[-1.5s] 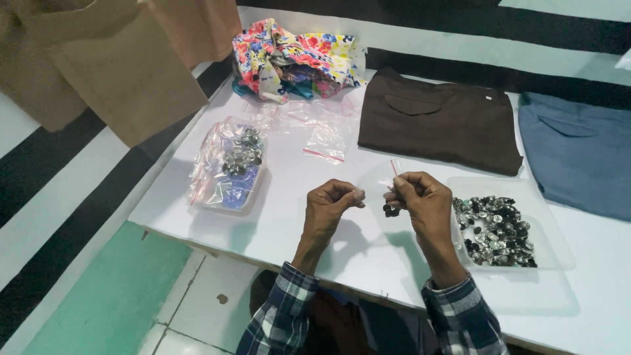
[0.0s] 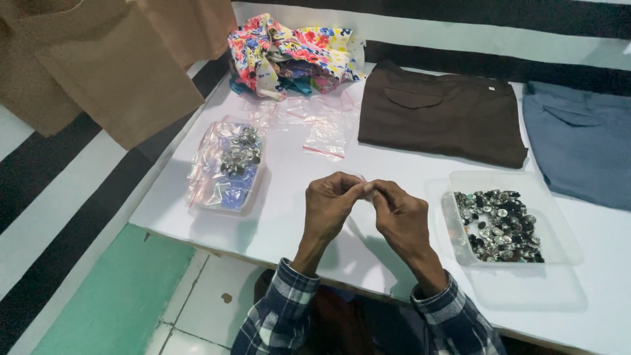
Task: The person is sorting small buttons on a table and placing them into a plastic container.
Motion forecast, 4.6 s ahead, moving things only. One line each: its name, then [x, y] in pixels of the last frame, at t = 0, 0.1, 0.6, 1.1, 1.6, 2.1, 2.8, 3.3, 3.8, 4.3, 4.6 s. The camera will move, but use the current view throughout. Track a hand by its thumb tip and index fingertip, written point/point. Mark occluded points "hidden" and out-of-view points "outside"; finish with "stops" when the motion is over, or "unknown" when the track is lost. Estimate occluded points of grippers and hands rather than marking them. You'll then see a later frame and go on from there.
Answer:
small clear zip bag with red seal: [363, 183] [367, 183] [370, 180] [361, 181] [371, 188] [371, 181] [385, 185] [380, 180] [373, 179] [376, 174] [381, 182]
left hand: [372, 184]/[369, 182] [376, 189]/[374, 183] [372, 181]/[376, 179] [374, 179]/[372, 184] [376, 188]/[371, 187] [379, 183]/[377, 183] [381, 188]/[385, 182] [373, 188]/[373, 189] [362, 177]/[365, 171] [362, 168]/[369, 165] [365, 168]/[375, 169]
right hand: [373, 192]/[367, 185] [377, 188]/[369, 184] [380, 186]/[374, 187] [372, 192]/[364, 186] [377, 190]/[372, 183] [387, 187]/[380, 187] [383, 182]/[376, 182] [387, 183]/[383, 191] [389, 186]/[387, 190] [393, 193]/[382, 188] [399, 198]/[390, 189]

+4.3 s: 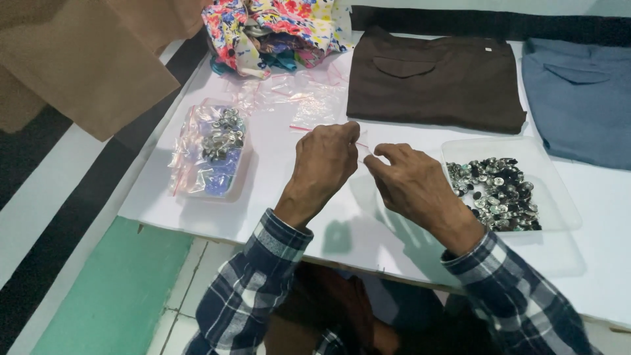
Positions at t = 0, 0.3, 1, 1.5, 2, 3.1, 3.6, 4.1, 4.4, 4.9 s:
small clear zip bag with red seal: [362, 150] [367, 159] [362, 155] [362, 153] [357, 151] [357, 156] [368, 162] [352, 153] [355, 157] [365, 164]
left hand: [348, 145]/[355, 142] [349, 144]/[360, 145] [349, 148]/[358, 142] [351, 140]/[358, 138] [344, 140]/[350, 136] [347, 144]/[353, 142] [365, 151]/[368, 147] [346, 139]/[353, 142] [347, 144]/[356, 148] [365, 151]/[367, 148]
right hand: [380, 170]/[368, 165] [386, 174]/[377, 165] [392, 182]/[383, 172] [392, 185]/[380, 179] [391, 182]/[378, 176] [398, 194]/[393, 189] [381, 152]/[373, 144] [374, 182]/[376, 172] [372, 195]/[369, 188] [382, 149]/[387, 140]

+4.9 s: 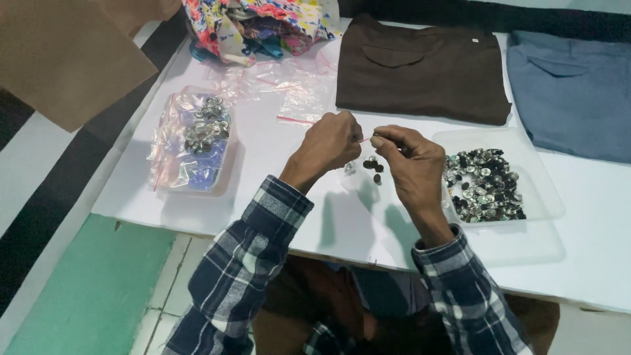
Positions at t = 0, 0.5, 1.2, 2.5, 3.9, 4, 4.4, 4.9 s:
small clear zip bag with red seal: [354, 156] [357, 160] [346, 146] [345, 147] [336, 149] [338, 148] [351, 156] [346, 151]
handful of dark metal buttons: [374, 168] [374, 168] [374, 168] [374, 168] [329, 162] [331, 161] [347, 165] [341, 159]
left hand: [354, 142]/[356, 140] [354, 143]/[364, 138] [338, 136]/[348, 137] [335, 138]/[348, 133] [328, 138]/[340, 137] [329, 137]/[342, 138] [348, 142]/[358, 145] [339, 138]/[352, 134]
right hand: [373, 141]/[378, 131] [359, 141]/[354, 136] [380, 176]/[380, 161] [377, 134]/[371, 128] [365, 168]/[362, 163] [368, 169]/[364, 165] [363, 140]/[361, 130] [376, 125]/[364, 115]

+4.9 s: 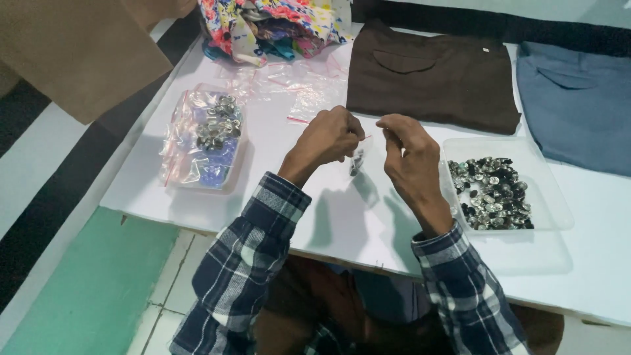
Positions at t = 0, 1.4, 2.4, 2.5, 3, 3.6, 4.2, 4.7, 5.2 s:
small clear zip bag with red seal: [358, 156] [355, 159] [193, 155] [192, 158] [189, 167] stops
handful of dark metal buttons: [356, 164] [356, 167] [203, 156] [200, 159] [198, 167] [193, 172] stops
left hand: [352, 142]/[364, 139] [356, 143]/[362, 142] [166, 150]/[162, 149] [165, 155]/[163, 152] [175, 157]/[160, 143] [148, 156]/[142, 148] [138, 163]/[121, 158] [222, 157]/[179, 135] [437, 168]/[444, 151]
right hand: [390, 131]/[379, 121] [366, 140]/[364, 134] [211, 158]/[217, 140] [210, 158]/[214, 138] [206, 172]/[202, 150] [205, 188]/[200, 154] [211, 190]/[212, 150] [272, 182]/[281, 146] [451, 169]/[447, 153]

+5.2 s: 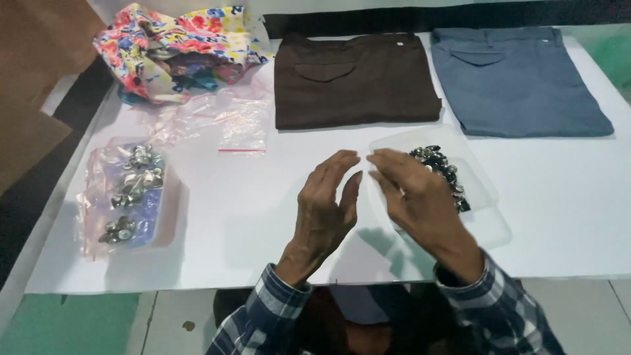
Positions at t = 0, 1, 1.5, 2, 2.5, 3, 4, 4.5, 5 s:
black round button: hidden hidden hidden hidden hidden hidden [320, 170] [316, 186] [314, 188]
gray metal button: hidden hidden hidden hidden hidden hidden [325, 172] [322, 187] [323, 184]
left hand: [358, 175]/[359, 158] [420, 189]/[420, 185] [424, 177]/[430, 178] [434, 170]/[440, 163] [418, 166]/[424, 148] [419, 160]/[425, 148] [318, 172]/[317, 162] [310, 187]/[311, 178] [386, 173]/[379, 148]
right hand: [372, 173]/[364, 159] [457, 184]/[451, 183] [457, 175]/[444, 170] [441, 175]/[434, 168] [446, 183]/[436, 177] [450, 170]/[439, 156] [325, 180]/[320, 173] [324, 187]/[321, 179] [407, 170]/[400, 162]

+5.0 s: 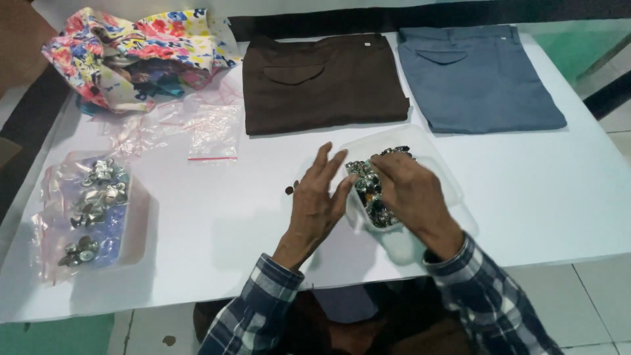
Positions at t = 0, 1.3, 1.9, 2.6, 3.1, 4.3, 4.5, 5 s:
left hand: [356, 174]/[348, 150] [395, 184]/[391, 192] [401, 181]/[400, 187] [429, 170]/[423, 159] [407, 175]/[417, 172] [404, 177]/[416, 164] [402, 177]/[418, 167] [402, 178]/[416, 172]
right hand: [377, 170]/[370, 162] [426, 190]/[409, 178] [427, 170]/[417, 171] [430, 158]/[426, 172] [441, 194]/[436, 189] [454, 181]/[440, 174] [449, 197]/[437, 194] [436, 194]/[430, 190]

